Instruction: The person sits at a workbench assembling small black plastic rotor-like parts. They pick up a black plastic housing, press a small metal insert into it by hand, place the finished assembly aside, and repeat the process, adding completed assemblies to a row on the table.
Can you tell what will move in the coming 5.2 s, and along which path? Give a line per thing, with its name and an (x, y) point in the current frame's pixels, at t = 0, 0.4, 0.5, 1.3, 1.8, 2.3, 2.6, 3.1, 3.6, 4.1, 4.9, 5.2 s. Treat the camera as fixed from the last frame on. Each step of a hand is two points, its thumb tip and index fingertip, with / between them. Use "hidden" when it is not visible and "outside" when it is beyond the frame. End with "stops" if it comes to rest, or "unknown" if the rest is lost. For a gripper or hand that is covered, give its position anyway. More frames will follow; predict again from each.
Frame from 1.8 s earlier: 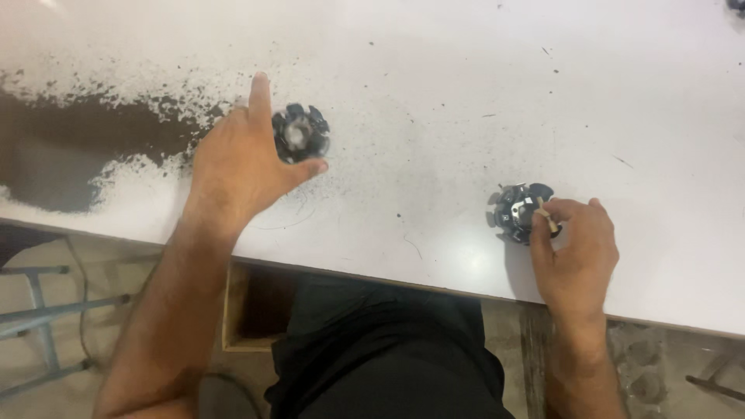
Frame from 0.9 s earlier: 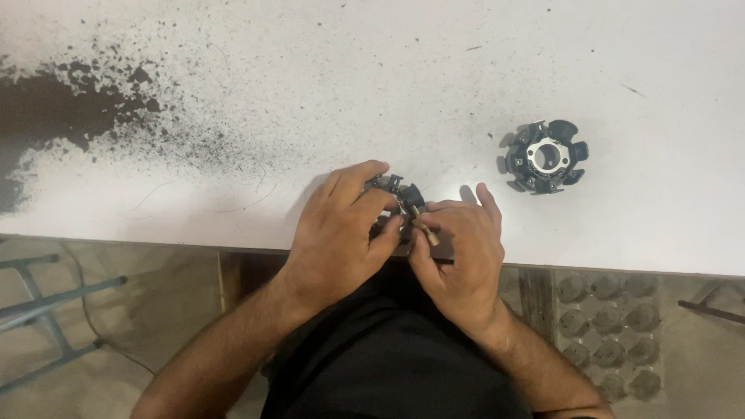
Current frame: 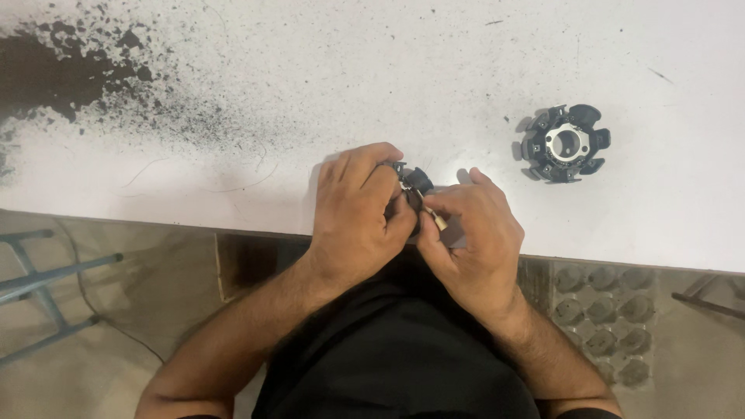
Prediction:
black rotor-like part with metal hub: (567, 143) (567, 143) (567, 143) (567, 143) (567, 143) (567, 143) (567, 143) (567, 143) (631, 106) stops
black rotor-like part with metal hub: (398, 200) (397, 200) (397, 200) (395, 204) (399, 208) (398, 209) (398, 208) (455, 201) (559, 154) stops
black rotor-like part with metal hub: hidden hidden hidden (182, 25) (182, 25) (182, 25) (182, 25) (182, 25) (351, 176) (409, 219) (403, 215) (404, 214)
small beige-handled metal tool: (434, 215) (431, 213) (431, 213) (439, 206) (423, 219) (423, 220) (417, 218) (478, 207) (564, 175) (444, 210) (434, 233) (435, 233)
left hand: (401, 197)/(395, 193) (399, 195)/(397, 189) (400, 195)/(396, 189) (385, 208)/(389, 188) (390, 194)/(385, 181) (385, 198)/(381, 186) (383, 206)/(382, 187) (288, 110)/(241, 65) (375, 215)/(337, 141) (421, 237)/(416, 204) (411, 226)/(406, 214) (406, 215)/(399, 212)
right hand: (424, 214)/(433, 200) (421, 210)/(428, 201) (422, 212)/(427, 203) (424, 202)/(434, 190) (412, 218)/(419, 207) (412, 218)/(419, 209) (409, 219)/(416, 211) (466, 200)/(472, 194) (546, 184)/(566, 175) (445, 222)/(453, 211) (426, 232)/(435, 219) (425, 230)/(433, 218)

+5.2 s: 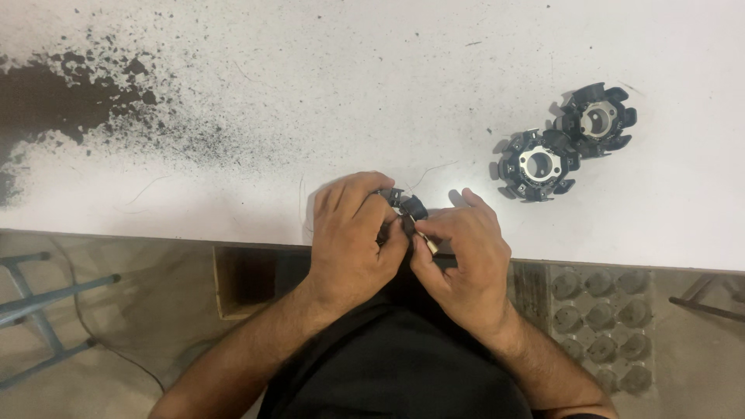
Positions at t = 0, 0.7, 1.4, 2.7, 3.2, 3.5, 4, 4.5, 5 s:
black rotor-like part with metal hub: (597, 120) (597, 120) (597, 120) (597, 120) (597, 120) (643, 87) (652, 82) stops
black rotor-like part with metal hub: (539, 165) (539, 165) (539, 165) (539, 165) (540, 162) (589, 137) (602, 134) stops
black rotor-like part with metal hub: (395, 221) (392, 222) (391, 224) (396, 232) (470, 194) (521, 168) (533, 159) stops
black rotor-like part with metal hub: hidden hidden (209, 38) (209, 38) (209, 38) (269, 91) (393, 218) stops
small beige-handled metal tool: (426, 240) (428, 238) (437, 224) (416, 238) (500, 197) (549, 168) (533, 205) (431, 238) (427, 236)
left hand: (398, 223)/(392, 221) (389, 219)/(380, 210) (383, 221)/(384, 204) (387, 233)/(386, 216) (285, 120)/(249, 50) (286, 135)/(276, 43) (421, 252)/(423, 212) (395, 222)/(390, 208) (402, 223)/(396, 213)
right hand: (417, 238)/(424, 225) (423, 237)/(427, 225) (425, 220)/(431, 209) (406, 240)/(412, 232) (478, 191)/(487, 184) (537, 165)/(547, 157) (528, 210)/(549, 205) (421, 236)/(427, 224) (420, 233)/(424, 222)

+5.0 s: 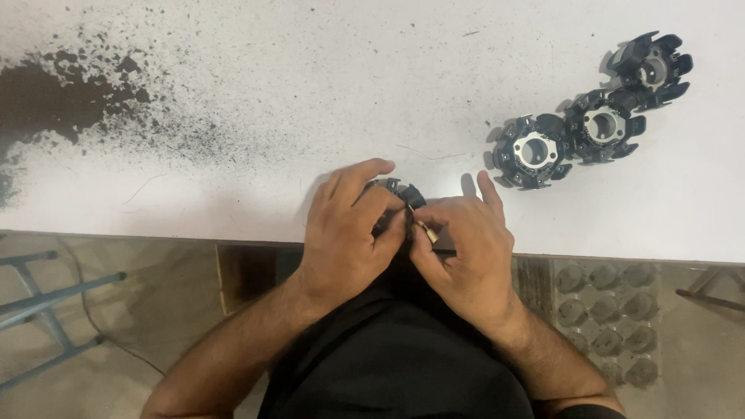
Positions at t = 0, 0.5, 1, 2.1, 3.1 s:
left hand: (401, 218)/(394, 208) (394, 211)/(388, 208) (391, 207)/(381, 190) (384, 209)/(383, 191) (374, 219)/(371, 209)

